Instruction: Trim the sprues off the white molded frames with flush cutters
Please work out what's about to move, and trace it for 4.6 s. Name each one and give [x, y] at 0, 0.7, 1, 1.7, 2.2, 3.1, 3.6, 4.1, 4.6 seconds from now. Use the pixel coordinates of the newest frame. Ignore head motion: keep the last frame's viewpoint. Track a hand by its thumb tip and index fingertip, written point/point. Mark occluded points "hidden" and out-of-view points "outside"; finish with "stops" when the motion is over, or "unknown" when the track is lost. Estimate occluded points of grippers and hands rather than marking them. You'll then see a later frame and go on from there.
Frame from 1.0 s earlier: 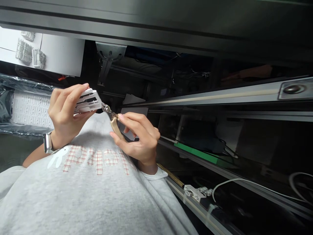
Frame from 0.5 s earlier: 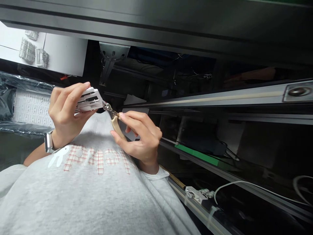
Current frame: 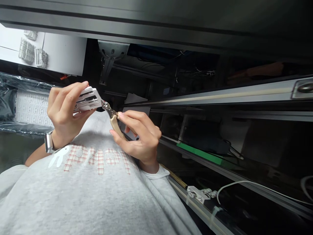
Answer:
stack of white molded plastic frames: [88, 101] [89, 102] [90, 103] [93, 107] [100, 118] [110, 128] [104, 117] [93, 109] [88, 106]
flush cutters with beige handles: [114, 118] [116, 119] [117, 121] [123, 124] [135, 112] [141, 118] [125, 111] [109, 97] [96, 94]
left hand: [97, 103]/[88, 82] [101, 105]/[91, 85] [101, 105]/[93, 86] [105, 111]/[96, 91] [112, 138]/[112, 105] [118, 147]/[121, 116] [112, 138]/[113, 108] [94, 120]/[95, 97] [95, 115]/[93, 103]
right hand: [111, 128]/[116, 118] [112, 129]/[116, 118] [113, 131]/[117, 120] [121, 134]/[125, 124] [121, 118]/[124, 102] [117, 132]/[120, 115] [102, 130]/[105, 103] [90, 112]/[91, 97] [85, 101]/[87, 96]

